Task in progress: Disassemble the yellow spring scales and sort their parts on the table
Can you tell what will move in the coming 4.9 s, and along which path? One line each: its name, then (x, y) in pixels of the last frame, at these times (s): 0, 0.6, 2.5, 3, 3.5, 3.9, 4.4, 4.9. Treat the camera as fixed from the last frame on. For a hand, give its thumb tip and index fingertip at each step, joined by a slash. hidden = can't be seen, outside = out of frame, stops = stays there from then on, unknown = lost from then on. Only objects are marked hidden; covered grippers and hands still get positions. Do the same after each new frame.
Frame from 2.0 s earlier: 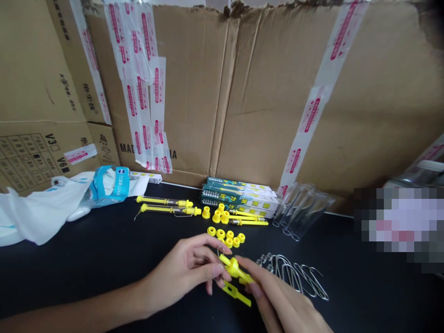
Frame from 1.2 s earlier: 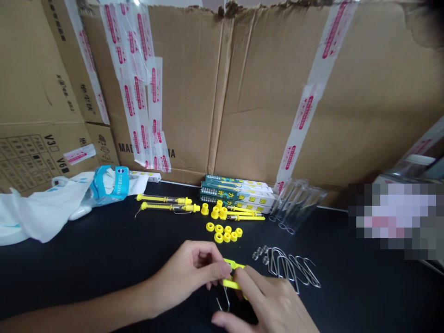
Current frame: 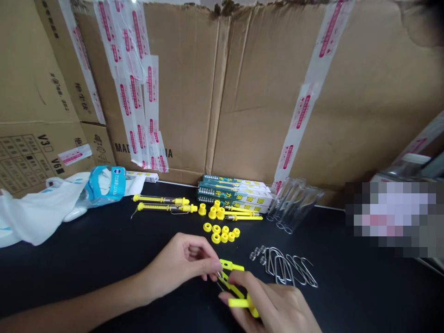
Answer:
yellow rod with metal spring: (243, 303) (292, 252) hidden hidden (229, 270) (221, 281) (228, 274) (214, 269)
metal wire hook: (221, 283) (280, 268) hidden hidden hidden hidden hidden hidden
flat yellow slotted plate: hidden (314, 268) hidden hidden hidden (261, 297) (253, 282) (233, 275)
left hand: (229, 270)/(219, 270) (225, 259)/(220, 268) (203, 236)/(204, 231) (202, 231)/(203, 223) (217, 273)/(223, 278) (235, 301)/(220, 283) (230, 303)/(233, 272) (221, 273)/(220, 271)
right hand: (232, 295)/(229, 285) (274, 250)/(288, 271) unknown

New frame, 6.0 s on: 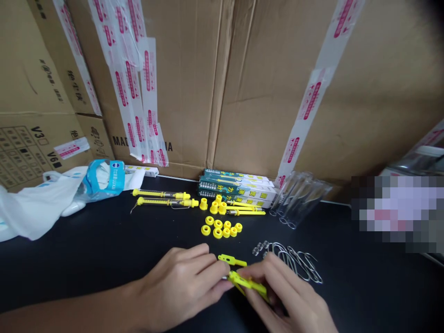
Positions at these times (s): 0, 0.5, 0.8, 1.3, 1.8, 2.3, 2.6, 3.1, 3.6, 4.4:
yellow rod with metal spring: hidden hidden hidden (182, 277) (176, 272) (195, 279) (202, 281) (204, 279) (202, 276) (200, 271)
flat yellow slotted plate: (247, 283) (251, 270) (253, 262) (256, 250) (260, 252) (259, 256) (260, 256) (262, 261) (253, 247) (254, 249)
flat yellow slotted plate: (258, 285) (258, 285) (258, 285) (258, 285) (258, 285) (249, 271) (247, 273) (233, 269) stops
left hand: (229, 282)/(222, 283) (228, 287)/(229, 287) (227, 279)/(214, 301) (217, 235)/(219, 252) (208, 226)/(203, 248) (224, 251)/(214, 280) (226, 253)/(220, 288) (225, 249)/(221, 283) (222, 251)/(225, 289) (217, 242)/(215, 277)

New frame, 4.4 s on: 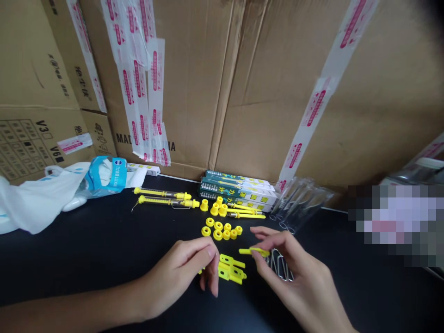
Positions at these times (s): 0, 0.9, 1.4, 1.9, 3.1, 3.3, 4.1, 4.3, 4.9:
yellow rod with metal spring: (201, 271) (200, 272) (200, 271) (194, 266) (237, 264) (255, 235) (292, 226) (275, 219) (249, 221)
flat yellow slotted plate: (255, 252) (249, 252) (237, 249) (235, 254) (236, 260) stops
left hand: (219, 243)/(215, 277) (219, 246)/(216, 278) (217, 245)/(214, 276) (215, 237)/(215, 263) (221, 243)/(214, 242) (211, 227)/(205, 227) (185, 197)/(183, 198) (185, 201)/(180, 202) (181, 206)/(179, 200)
right hand: (257, 251)/(261, 253) (252, 256)/(249, 253) (247, 253)/(241, 251) (248, 253)/(234, 246) (248, 276)/(236, 269) (265, 245)/(258, 236) (285, 226)/(290, 229) (276, 229)/(272, 221) (277, 227)/(265, 219)

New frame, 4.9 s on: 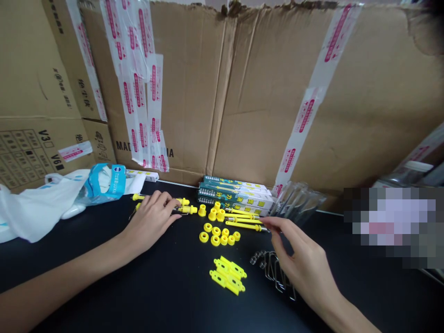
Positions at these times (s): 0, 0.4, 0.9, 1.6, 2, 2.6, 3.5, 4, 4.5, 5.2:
yellow spring scale with clear tube: (172, 209) (172, 210) (206, 261) (210, 270) (211, 269) (205, 250) (207, 256) (210, 262) (208, 273) (209, 267)
left hand: (179, 212)/(178, 206) (178, 213)/(184, 211) (205, 268)/(227, 270) (221, 287)/(207, 263) (221, 285)/(202, 269) (215, 260)/(203, 253) (215, 265)/(205, 256) (219, 275)/(207, 257) (224, 286)/(214, 265) (226, 277)/(213, 257)
right hand: (274, 232)/(262, 224) (264, 249)/(263, 223) (245, 268)/(241, 261) (249, 271)/(253, 272) (247, 273)/(243, 273) (296, 223)/(258, 216) (304, 234)/(254, 221) (247, 286)/(244, 259) (250, 273)/(246, 305) (254, 262)/(251, 284)

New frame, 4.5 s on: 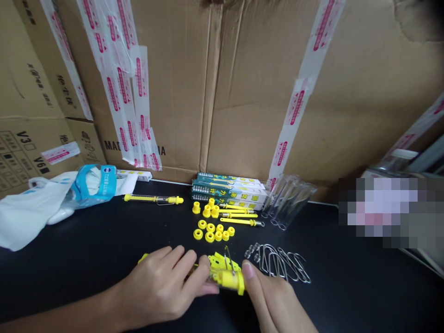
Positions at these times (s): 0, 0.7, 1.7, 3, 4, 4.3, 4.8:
yellow spring scale with clear tube: (196, 272) (195, 265) (197, 264) (198, 268) (195, 266) (194, 263) (194, 262)
left hand: (216, 284)/(206, 262) (217, 274)/(204, 255) (216, 280)/(203, 258) (216, 288)/(195, 270) (212, 276)/(195, 268) (211, 276)/(194, 267) (210, 273)/(195, 265)
right hand: (242, 269)/(239, 300) (246, 258)/(244, 279) (241, 270)/(258, 272) (244, 273)/(252, 293) (240, 278)/(241, 278) (241, 274)/(236, 271) (234, 263)/(233, 264)

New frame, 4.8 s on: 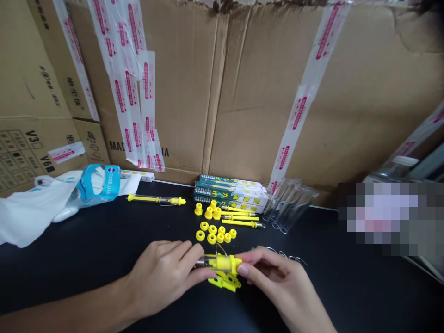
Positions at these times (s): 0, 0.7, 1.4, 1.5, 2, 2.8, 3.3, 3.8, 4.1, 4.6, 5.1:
left hand: (214, 274)/(198, 266) (215, 274)/(196, 268) (216, 278)/(196, 267) stops
right hand: (237, 264)/(236, 265) (243, 273)/(240, 272) (236, 271)/(241, 274) (236, 273)/(244, 277) (238, 271)/(236, 271) (244, 269)/(239, 278) (239, 285)/(243, 264) (246, 283)/(244, 280) (241, 290)/(243, 266) (245, 277)/(242, 278) (243, 278)/(240, 279)

